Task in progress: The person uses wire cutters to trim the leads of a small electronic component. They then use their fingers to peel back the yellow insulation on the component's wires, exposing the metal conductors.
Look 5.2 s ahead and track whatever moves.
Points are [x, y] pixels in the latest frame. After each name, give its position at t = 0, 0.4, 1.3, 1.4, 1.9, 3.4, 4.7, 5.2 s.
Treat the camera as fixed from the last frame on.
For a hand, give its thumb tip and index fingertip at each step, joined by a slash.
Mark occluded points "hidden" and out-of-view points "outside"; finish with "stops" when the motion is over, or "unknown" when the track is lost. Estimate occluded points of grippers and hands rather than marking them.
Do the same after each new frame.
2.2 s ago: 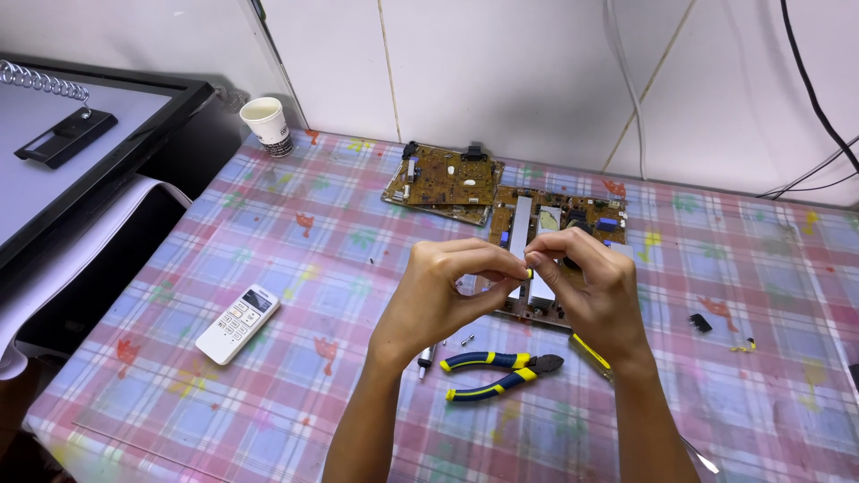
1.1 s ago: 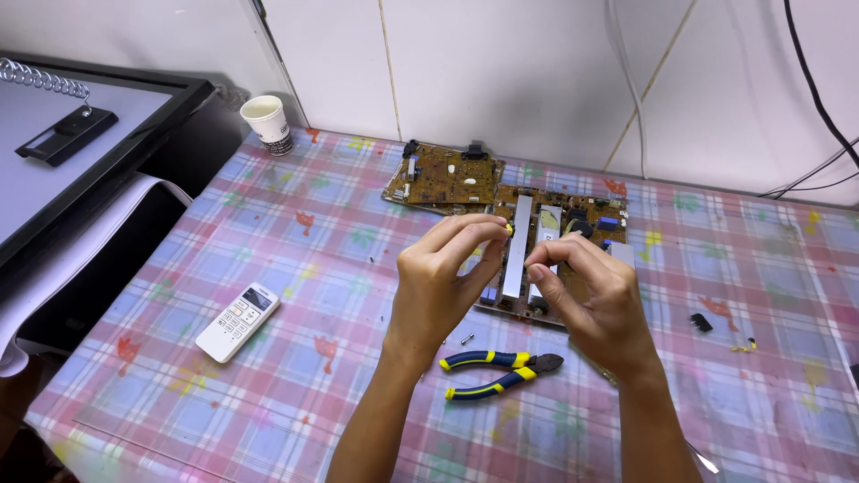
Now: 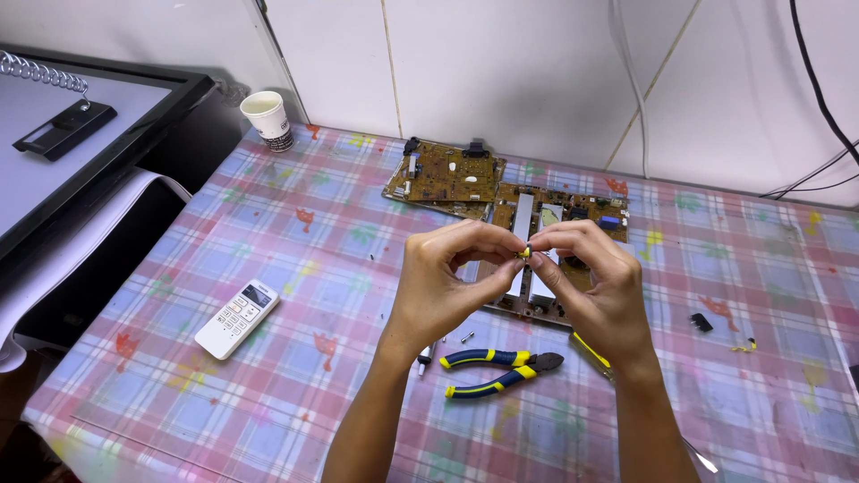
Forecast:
small black and yellow electronic component: [525, 252] [528, 276] [542, 270] [537, 258] [526, 246] [531, 258] [527, 255] [536, 260]
left hand: [519, 262]/[524, 248] [520, 283]/[529, 273] [533, 277]/[542, 265] [526, 264]/[534, 250] [520, 254]/[520, 235] [530, 268]/[531, 247] [525, 266]/[522, 248] [533, 276]/[531, 254]
right hand: [530, 254]/[529, 248] [530, 258]/[532, 243] [541, 266]/[535, 262] [540, 269]/[537, 265] [535, 253]/[533, 249] [553, 248]/[542, 225] [517, 283]/[520, 280] [522, 273]/[534, 277]

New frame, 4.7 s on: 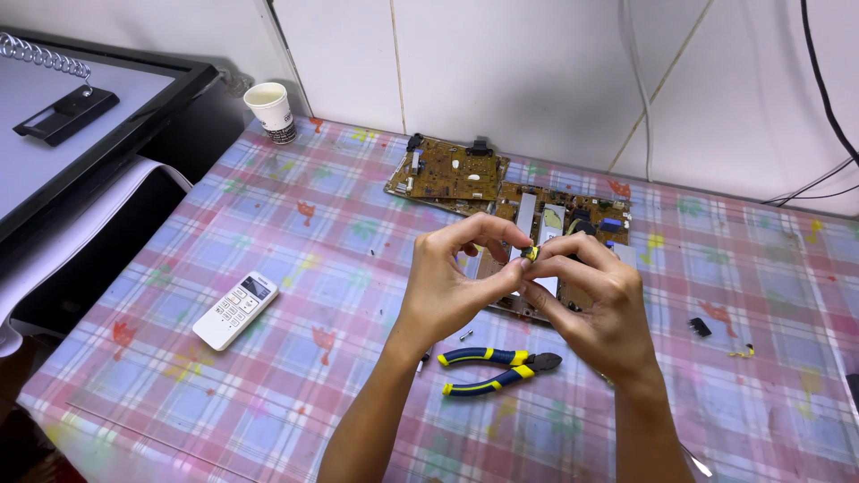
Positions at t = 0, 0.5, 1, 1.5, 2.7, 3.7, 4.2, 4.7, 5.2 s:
small black and yellow electronic component: [532, 254] [540, 259] [545, 263] [542, 266] [528, 238] [539, 247] [536, 248] [529, 235] [537, 238]
left hand: [529, 265]/[527, 246] [537, 275]/[536, 252] [543, 271]/[543, 253] [539, 274]/[538, 257] [522, 244]/[519, 237] [538, 259]/[539, 242] [538, 257]/[541, 240] [526, 229]/[535, 233] [532, 230]/[537, 245]
right hand: [520, 282]/[523, 279] [526, 271]/[537, 276] [535, 260]/[543, 262] [556, 241]/[558, 240] [534, 251]/[538, 246] [558, 250]/[553, 256] [572, 248]/[567, 252] [560, 249]/[561, 244] [547, 247]/[552, 235]

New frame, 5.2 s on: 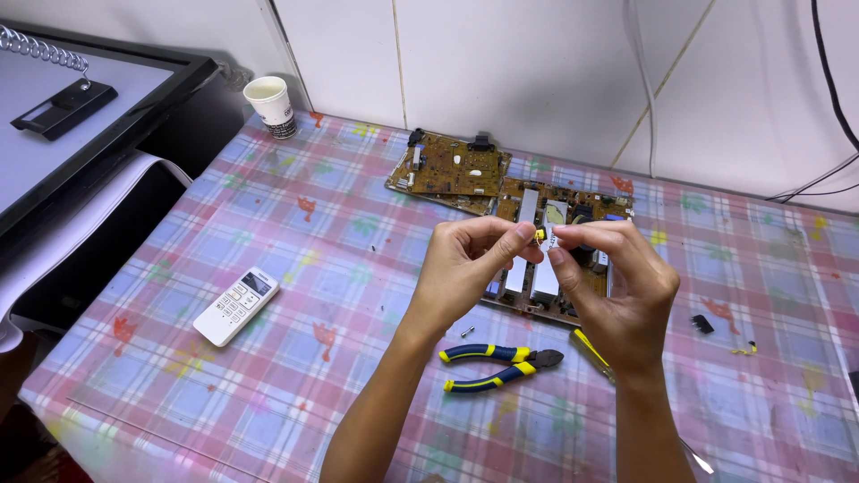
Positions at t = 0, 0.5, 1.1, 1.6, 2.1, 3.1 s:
small black and yellow electronic component: [540, 235] [547, 242] [545, 243] [548, 246] [554, 259] [502, 225]
left hand: [535, 227]/[540, 242] [546, 234]/[541, 256] [544, 250]/[545, 231] [545, 251]/[546, 239] [541, 256]/[552, 254] [502, 233]/[504, 214]
right hand: [550, 244]/[555, 231] [544, 248]/[550, 241] [552, 252]/[555, 240] [563, 254]/[564, 246] [561, 267]/[560, 263] [457, 375]/[472, 350]

